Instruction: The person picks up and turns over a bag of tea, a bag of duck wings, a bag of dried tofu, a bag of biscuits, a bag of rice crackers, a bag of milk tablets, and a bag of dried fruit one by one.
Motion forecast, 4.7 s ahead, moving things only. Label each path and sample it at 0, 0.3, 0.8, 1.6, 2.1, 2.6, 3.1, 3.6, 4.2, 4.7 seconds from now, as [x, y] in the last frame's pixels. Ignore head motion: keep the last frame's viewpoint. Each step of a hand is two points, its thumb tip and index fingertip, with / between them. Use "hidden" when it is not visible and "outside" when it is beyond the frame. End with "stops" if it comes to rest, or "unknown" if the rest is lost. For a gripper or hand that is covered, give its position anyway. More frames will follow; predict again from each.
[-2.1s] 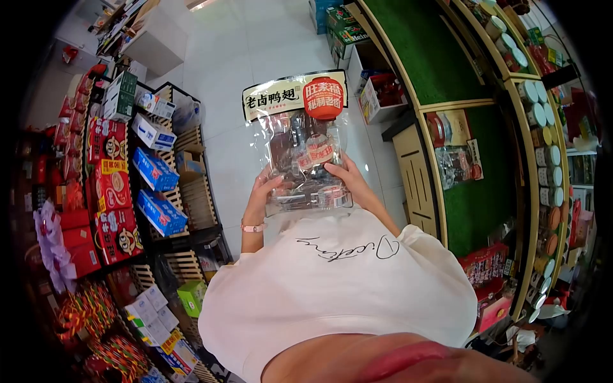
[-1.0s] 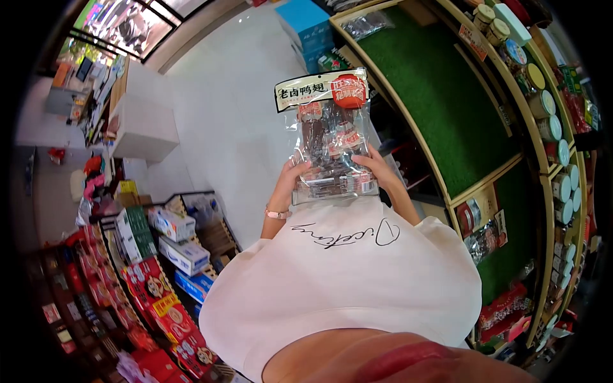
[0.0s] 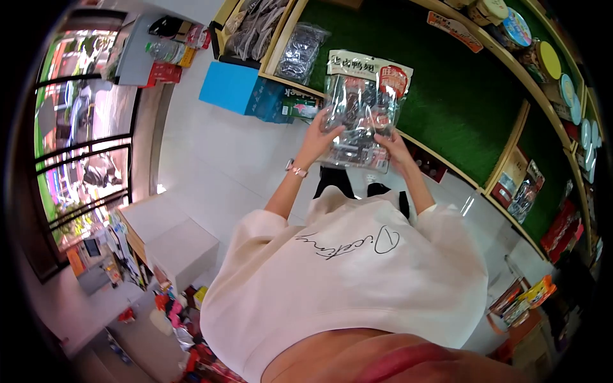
clear bag of duck wings with cream and red header: [364, 109] [345, 68] [339, 59] [341, 65] stops
left hand: [342, 128]/[333, 111] [323, 85]/[316, 71] [318, 69]/[317, 60] outside/[285, 382] outside outside [484, 289]/[478, 288] [497, 262]/[492, 259] [507, 319]/[504, 319] [528, 288]/[526, 287]
right hand: [376, 138]/[378, 123] [351, 83]/[360, 75] [343, 73]/[357, 70] [390, 250]/[398, 249] [362, 298]/[362, 299] [391, 292]/[386, 290] [437, 309]/[434, 306] [442, 322]/[440, 319] [480, 336]/[481, 332] [483, 335]/[482, 332]

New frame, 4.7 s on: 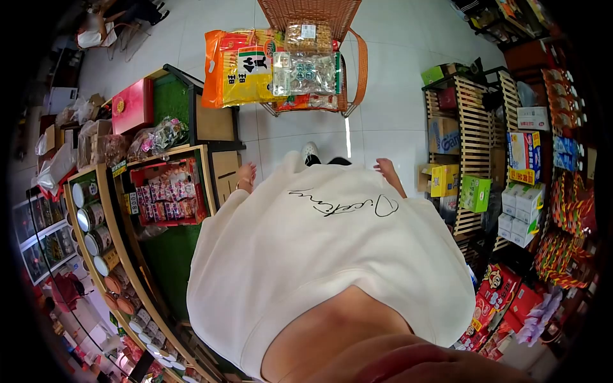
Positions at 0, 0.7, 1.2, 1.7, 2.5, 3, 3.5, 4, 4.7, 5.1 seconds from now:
clear bag of dried tofu with green label: [306, 74] [308, 76] [306, 77] [297, 81] [248, 245] [296, 320] [288, 353] [303, 371] outside outside
left hand: [250, 161]/[253, 161] [290, 97]/[293, 98] [310, 86]/[313, 91] [296, 83]/[290, 86] [270, 268]/[255, 270] [317, 340]/[308, 341] [299, 364]/[299, 362] [310, 378]/[310, 375] outside outside
right hand: [376, 160]/[375, 160] [340, 75]/[341, 76] [328, 55]/[334, 51] [322, 62]/[320, 67] [260, 236]/[250, 233] [293, 320]/[288, 317] [279, 357]/[278, 354] [292, 377]/[291, 374] outside outside

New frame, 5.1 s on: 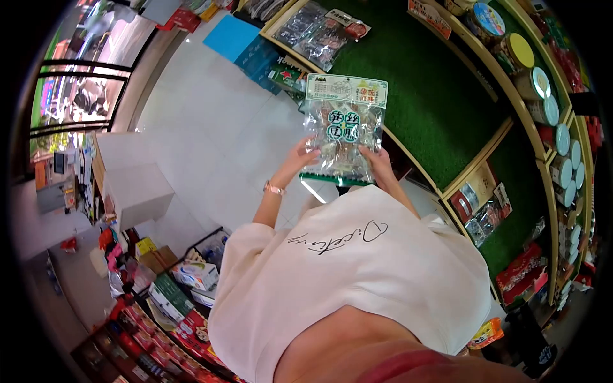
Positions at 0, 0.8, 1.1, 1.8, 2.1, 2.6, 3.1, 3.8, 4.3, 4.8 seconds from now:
clear bag of dried tofu with green label: [343, 128] [361, 69] [368, 61] stops
left hand: [319, 152]/[316, 135] [334, 64]/[339, 60] [345, 53]/[350, 51] [330, 52]/[335, 53] [336, 88]/[338, 92] [372, 190]/[373, 187] [389, 340]/[385, 344] [436, 260]/[435, 255] [443, 288]/[442, 283] [453, 334]/[451, 332]
right hand: [362, 147]/[361, 142] [365, 83]/[369, 80] [370, 74]/[375, 74] [370, 101]/[374, 102] [371, 191]/[373, 189] [306, 260]/[306, 257] [318, 284]/[318, 279] [367, 312]/[366, 309] [389, 320]/[387, 316] [418, 352]/[417, 349]

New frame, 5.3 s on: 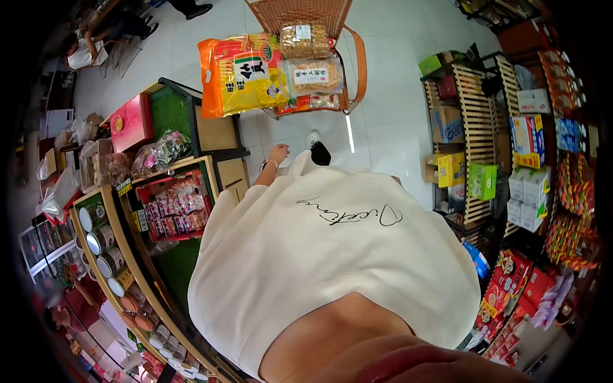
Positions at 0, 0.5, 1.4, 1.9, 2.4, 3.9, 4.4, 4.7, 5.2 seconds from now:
pouch of biscuit sticks with white label: [313, 75] [313, 75] [309, 76] [276, 111] [251, 236] [214, 316] [214, 291] [219, 282] [222, 280]
left hand: [287, 145]/[288, 147] [298, 111]/[300, 115] [308, 74]/[310, 82] [279, 119]/[279, 123] [261, 245]/[263, 244] [226, 321]/[228, 318] [223, 299]/[224, 298] [230, 290]/[232, 288] [234, 292]/[236, 289]
right hand: [383, 175]/[382, 175] [342, 78]/[341, 81] [327, 69]/[328, 65] [297, 101]/[297, 98] [265, 221]/[262, 216] [223, 314]/[217, 303] [225, 290]/[220, 278] [230, 281]/[223, 268] [233, 275]/[230, 263]

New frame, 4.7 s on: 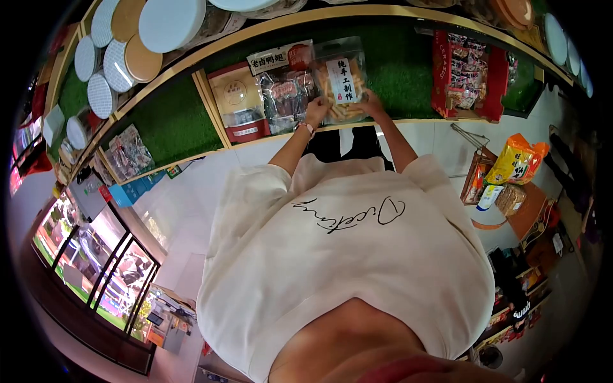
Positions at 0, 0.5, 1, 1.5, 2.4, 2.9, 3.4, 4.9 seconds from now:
left hand: [332, 102]/[326, 98] [327, 107]/[325, 105] [312, 102]/[309, 105] [401, 140]/[397, 140] [447, 164]/[442, 160] [499, 201]/[499, 196] [526, 242]/[525, 243] [515, 211]/[510, 206]
right hand: [351, 105]/[363, 88] [354, 105]/[364, 95] [398, 147]/[402, 142] [417, 217]/[422, 216] [428, 233]/[428, 231] [475, 225]/[473, 224] [476, 221]/[473, 219] [506, 224]/[506, 217]

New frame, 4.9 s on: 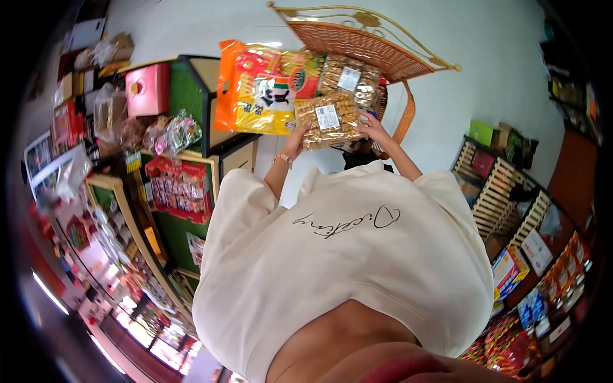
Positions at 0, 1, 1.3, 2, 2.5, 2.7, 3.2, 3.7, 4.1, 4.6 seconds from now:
clear pack of golden crackers with barcode sticker: [328, 121] [260, 280] [260, 291] [251, 311] [247, 331] [245, 333] [238, 331] [229, 320] [224, 304] [229, 301]
left hand: [309, 123]/[315, 124] [272, 309]/[271, 298] [268, 314]/[266, 306] [258, 325]/[258, 321] [255, 340]/[257, 337] [253, 343]/[254, 340] [244, 341]/[244, 338] [232, 330]/[232, 327] [228, 314]/[228, 311] [232, 312]/[234, 311]
right hand: [355, 127]/[358, 112] [262, 290]/[256, 279] [256, 299]/[255, 291] [244, 317]/[244, 308] [243, 336]/[240, 331] [242, 339]/[239, 333] [234, 336]/[234, 329] [226, 326]/[226, 319] [223, 313]/[223, 305] [231, 305]/[229, 300]

